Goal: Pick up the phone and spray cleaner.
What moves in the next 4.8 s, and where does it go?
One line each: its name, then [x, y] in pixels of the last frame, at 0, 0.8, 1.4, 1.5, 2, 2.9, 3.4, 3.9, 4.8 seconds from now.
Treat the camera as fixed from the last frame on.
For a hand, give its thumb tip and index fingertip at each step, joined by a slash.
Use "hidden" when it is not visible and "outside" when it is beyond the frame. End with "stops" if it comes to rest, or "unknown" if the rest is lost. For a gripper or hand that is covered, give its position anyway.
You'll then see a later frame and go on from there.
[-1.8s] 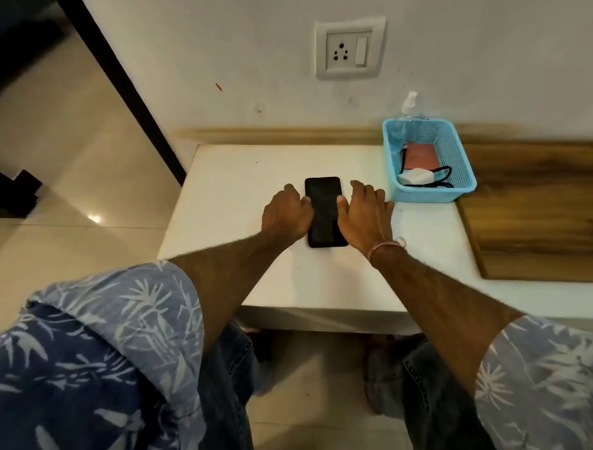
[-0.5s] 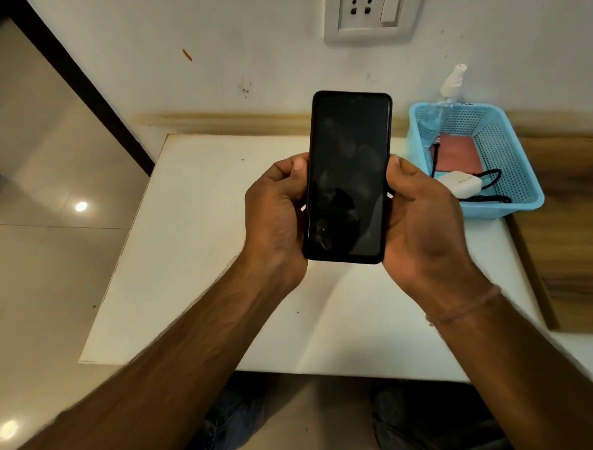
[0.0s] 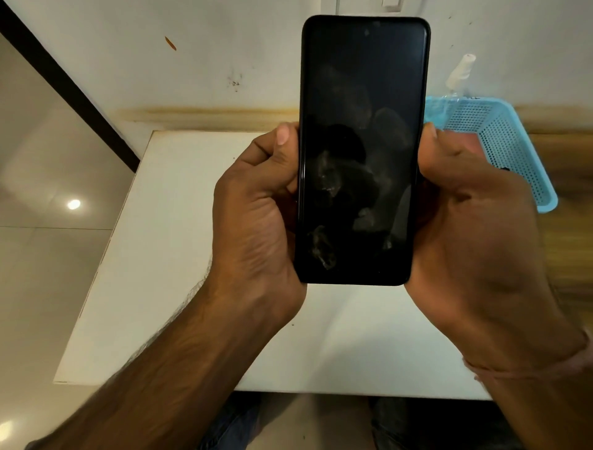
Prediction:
black smartphone: [360, 150] [349, 166] [341, 179] [338, 181] [338, 183] [340, 178] [336, 180] [329, 176] [314, 177]
small clear spray bottle: [451, 93] [451, 93] [451, 93] [451, 93] [451, 93] [451, 93] [451, 93] [470, 63] [386, 179]
left hand: [305, 137]/[305, 147] [294, 153]/[317, 164] [290, 161]/[330, 165] [291, 163]/[330, 166] [293, 162]/[338, 163] [299, 157]/[354, 163] [297, 158]/[355, 162] [289, 155]/[346, 157] [276, 157]/[316, 174]

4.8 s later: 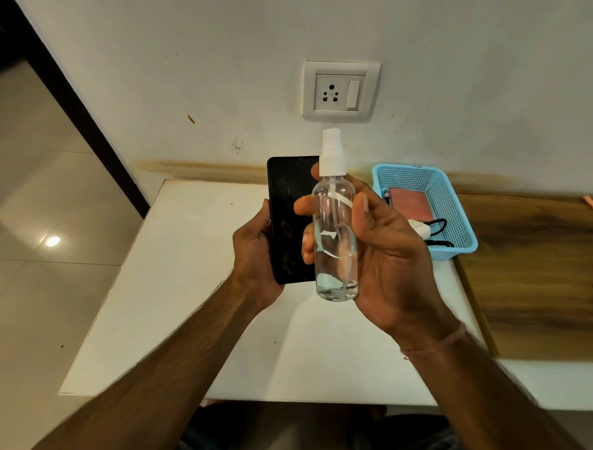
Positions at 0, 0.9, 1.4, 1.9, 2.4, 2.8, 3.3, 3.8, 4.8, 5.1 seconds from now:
small clear spray bottle: [335, 223] [325, 227] [326, 243] [331, 238] [326, 287] [331, 283] [364, 193] [347, 181] [347, 186] [347, 186]
left hand: [268, 206]/[297, 219] [263, 204]/[300, 209] [265, 205]/[299, 211] [263, 205]/[300, 209] [263, 202]/[300, 206] [261, 202]/[303, 205] [268, 200]/[307, 204] stops
right hand: [354, 199]/[317, 179] [301, 225]/[322, 173] [302, 236]/[331, 188] [311, 230]/[335, 192] [302, 282]/[324, 239] [306, 275]/[333, 234] [342, 185]/[370, 162] [330, 183]/[352, 167] [399, 149]/[403, 156] [395, 192]/[404, 203]

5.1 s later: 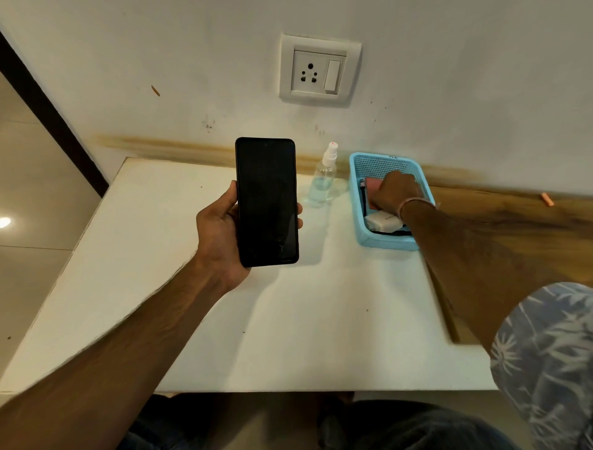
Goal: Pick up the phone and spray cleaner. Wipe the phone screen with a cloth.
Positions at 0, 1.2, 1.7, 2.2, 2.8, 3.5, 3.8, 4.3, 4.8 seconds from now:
black smartphone: [267, 201] [269, 201] [267, 197] [266, 193] [276, 204] [272, 187] [272, 202] [267, 205] [268, 187]
pink square cloth: [375, 192] [338, 183] [267, 230] [295, 238] [310, 200] [289, 217] [263, 254] [258, 260] [246, 228]
right hand: [371, 182]/[380, 193] [383, 179]/[365, 165] [320, 224]/[309, 206] [340, 212]/[325, 217] [315, 221]/[311, 192] [288, 249]/[279, 210] [276, 289]/[253, 250] [269, 295]/[244, 256] [254, 258]/[243, 221]

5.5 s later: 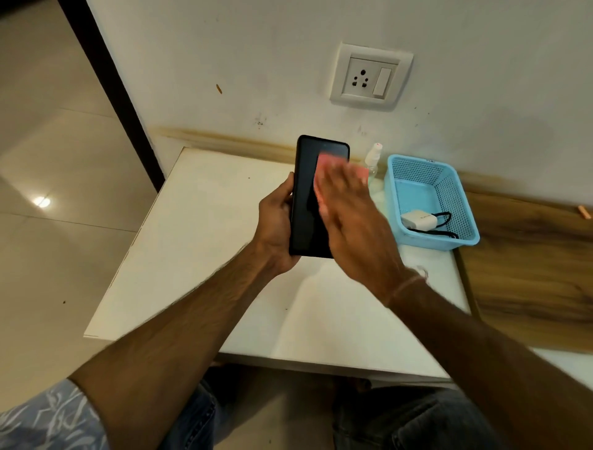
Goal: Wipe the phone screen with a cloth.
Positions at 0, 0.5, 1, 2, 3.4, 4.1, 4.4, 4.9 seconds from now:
black smartphone: [310, 197] [312, 183] [312, 203] [312, 194] [306, 219] [309, 164] [298, 213] [317, 201]
pink square cloth: [340, 180] [333, 209] [339, 167] [314, 237] [321, 144] [320, 194] [321, 151] [306, 262]
left hand: [296, 177]/[327, 185] [292, 178]/[327, 189] [294, 182]/[323, 188] [291, 173]/[336, 194] [295, 174]/[330, 181] [291, 172]/[332, 182] [290, 173]/[328, 180] [295, 175]/[341, 196]
right hand: [324, 204]/[325, 168] [327, 223]/[325, 188] [329, 188]/[332, 155] [297, 268]/[296, 227] [302, 157]/[307, 122] [301, 211]/[307, 173] [301, 172]/[308, 138] [285, 293]/[287, 248]

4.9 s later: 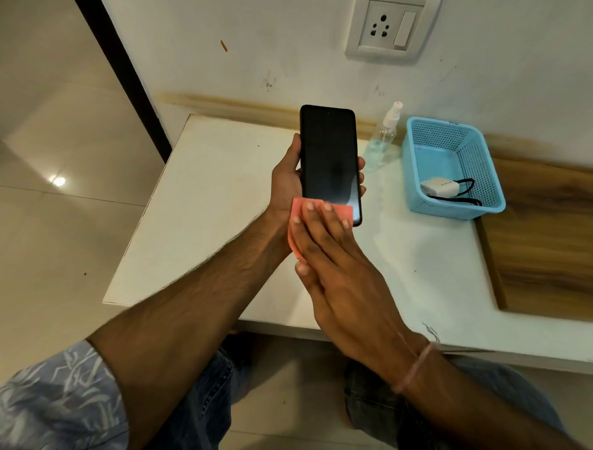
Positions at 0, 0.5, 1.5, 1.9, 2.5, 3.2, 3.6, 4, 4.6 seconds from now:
black smartphone: [331, 165] [321, 213] [323, 166] [312, 186] [318, 203] [319, 173] [313, 210] [326, 167] [336, 132]
pink square cloth: [320, 227] [325, 109] [326, 215] [334, 120] [332, 112] [351, 160] [335, 117] [338, 212] [336, 163]
left hand: [308, 136]/[357, 159] [322, 148]/[352, 145] [301, 133]/[352, 155] [312, 133]/[351, 130] [314, 139]/[348, 133] [312, 135]/[353, 151] [308, 139]/[350, 141] [305, 132]/[352, 153] [310, 138]/[355, 159]
right hand: [299, 260]/[300, 214] [308, 132]/[311, 92] [305, 249]/[306, 205] [314, 142]/[319, 102] [311, 136]/[307, 98] [335, 180]/[338, 137] [309, 152]/[310, 109] [327, 234]/[326, 191] [315, 204]/[315, 160]

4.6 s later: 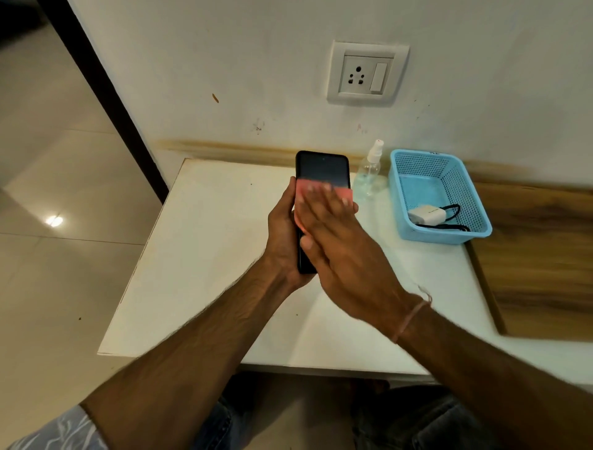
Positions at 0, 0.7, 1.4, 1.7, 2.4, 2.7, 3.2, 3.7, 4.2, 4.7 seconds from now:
black smartphone: [322, 173] [315, 233] [310, 203] [317, 167] [310, 228] [312, 201] [314, 213] [310, 191] [309, 221] [313, 197]
pink square cloth: [323, 204] [331, 153] [342, 209] [312, 197] [330, 156] [312, 236] [340, 154] [308, 222] [332, 158] [315, 231]
left hand: [298, 181]/[343, 196] [305, 179]/[341, 184] [294, 175]/[336, 186] [292, 180]/[335, 187] [297, 179]/[334, 180] [292, 174]/[337, 191] [298, 177]/[333, 183] [286, 173]/[332, 189] [293, 175]/[332, 178] [293, 173]/[337, 189]
right hand: [306, 244]/[304, 202] [308, 169]/[310, 135] [328, 230]/[326, 192] [291, 224]/[289, 186] [307, 180]/[309, 144] [299, 270]/[293, 227] [320, 172]/[323, 137] [297, 255]/[288, 214] [310, 180]/[311, 144] [303, 262]/[295, 221]

